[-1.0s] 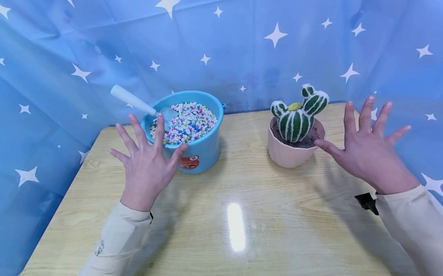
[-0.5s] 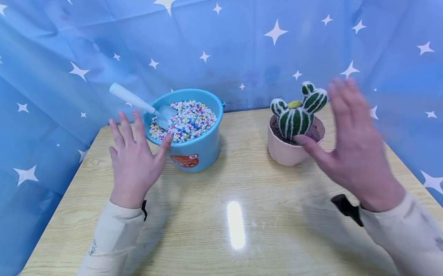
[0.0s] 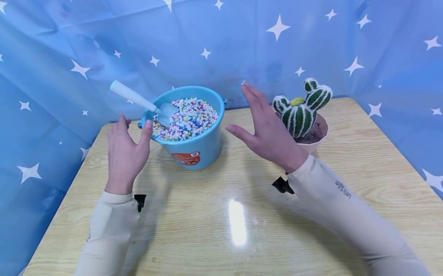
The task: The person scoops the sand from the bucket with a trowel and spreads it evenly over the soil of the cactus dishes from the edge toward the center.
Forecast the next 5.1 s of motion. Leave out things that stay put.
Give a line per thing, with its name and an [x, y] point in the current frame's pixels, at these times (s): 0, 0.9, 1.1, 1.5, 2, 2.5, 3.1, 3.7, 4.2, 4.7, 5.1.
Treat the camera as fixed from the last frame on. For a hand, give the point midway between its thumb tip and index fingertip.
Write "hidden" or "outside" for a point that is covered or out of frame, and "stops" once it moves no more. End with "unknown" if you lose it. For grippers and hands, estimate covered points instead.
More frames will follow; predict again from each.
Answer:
light blue plastic trowel: [143, 102] [145, 102] [145, 102] [146, 101] [149, 105] [148, 116] [144, 117] [143, 116] [147, 114] [150, 111] [153, 109]
left hand: [139, 118] [134, 90] [137, 90] [139, 86] [138, 90] [131, 104] [126, 107] [123, 108] [125, 108] [126, 107] [130, 105]
right hand: [240, 108] [224, 109] [222, 109] [222, 113] [222, 113] unknown

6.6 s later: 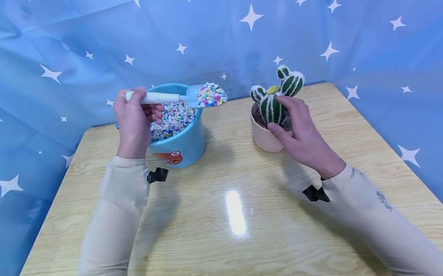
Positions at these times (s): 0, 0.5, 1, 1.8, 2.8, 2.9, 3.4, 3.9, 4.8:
light blue plastic trowel: [174, 98] [183, 96] [196, 94] [207, 98] [216, 102] [216, 102] [217, 102] stops
left hand: [147, 89] [157, 85] [169, 83] [184, 85] [194, 86] [194, 86] [195, 85] stops
right hand: [277, 111] [297, 113] [301, 115] [298, 120] [296, 121] [296, 120] [292, 120] stops

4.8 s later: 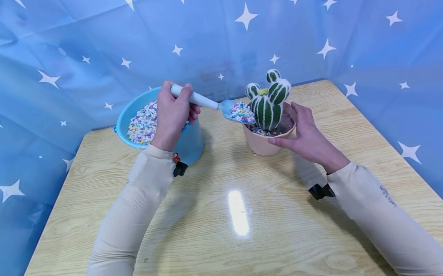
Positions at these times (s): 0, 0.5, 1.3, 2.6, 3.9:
light blue plastic trowel: [214, 105] [213, 105] [215, 105] [218, 106] [226, 105]
left hand: [192, 87] [192, 86] [193, 85] [200, 84] [214, 79]

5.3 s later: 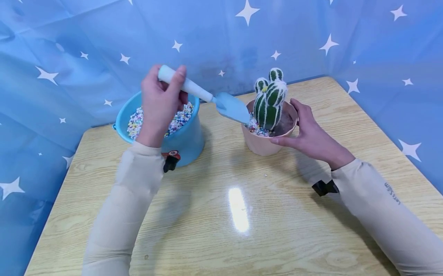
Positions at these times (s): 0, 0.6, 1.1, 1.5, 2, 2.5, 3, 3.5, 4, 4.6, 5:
light blue plastic trowel: [206, 95] [122, 87] [112, 101] [118, 107] [114, 107] [118, 109] [128, 114] [132, 115] [132, 114] [124, 112] [124, 104]
left hand: [186, 73] [86, 67] [82, 84] [93, 92] [89, 93] [94, 96] [109, 102] [112, 104] [110, 105] [103, 108] [96, 103]

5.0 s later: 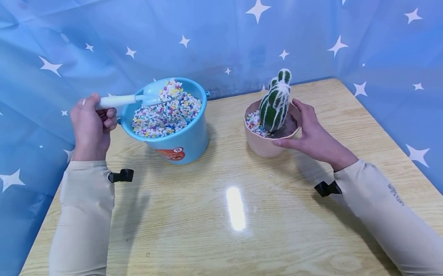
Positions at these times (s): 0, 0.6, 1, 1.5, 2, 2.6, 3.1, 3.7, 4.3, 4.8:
light blue plastic trowel: [130, 99] [151, 95] [168, 95] [183, 96] [195, 97] [203, 100] [205, 103] [208, 104] [211, 105] [213, 107]
left hand: [102, 97] [121, 88] [137, 85] [155, 84] [167, 83] [176, 83] [180, 83] [184, 84] [188, 84] [191, 84]

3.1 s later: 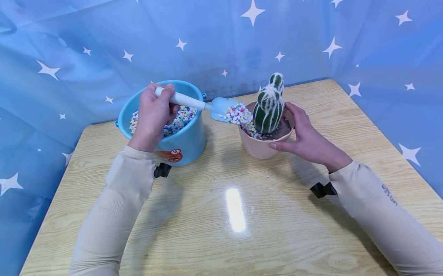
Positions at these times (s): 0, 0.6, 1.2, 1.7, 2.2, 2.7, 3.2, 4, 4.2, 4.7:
light blue plastic trowel: [201, 105] [204, 106] [207, 107] [209, 109] [210, 109] [209, 109] [211, 109] [214, 108] stops
left hand: [176, 86] [180, 87] [184, 87] [187, 87] [188, 86] [186, 85] [189, 85] [192, 83] [192, 83] [196, 84]

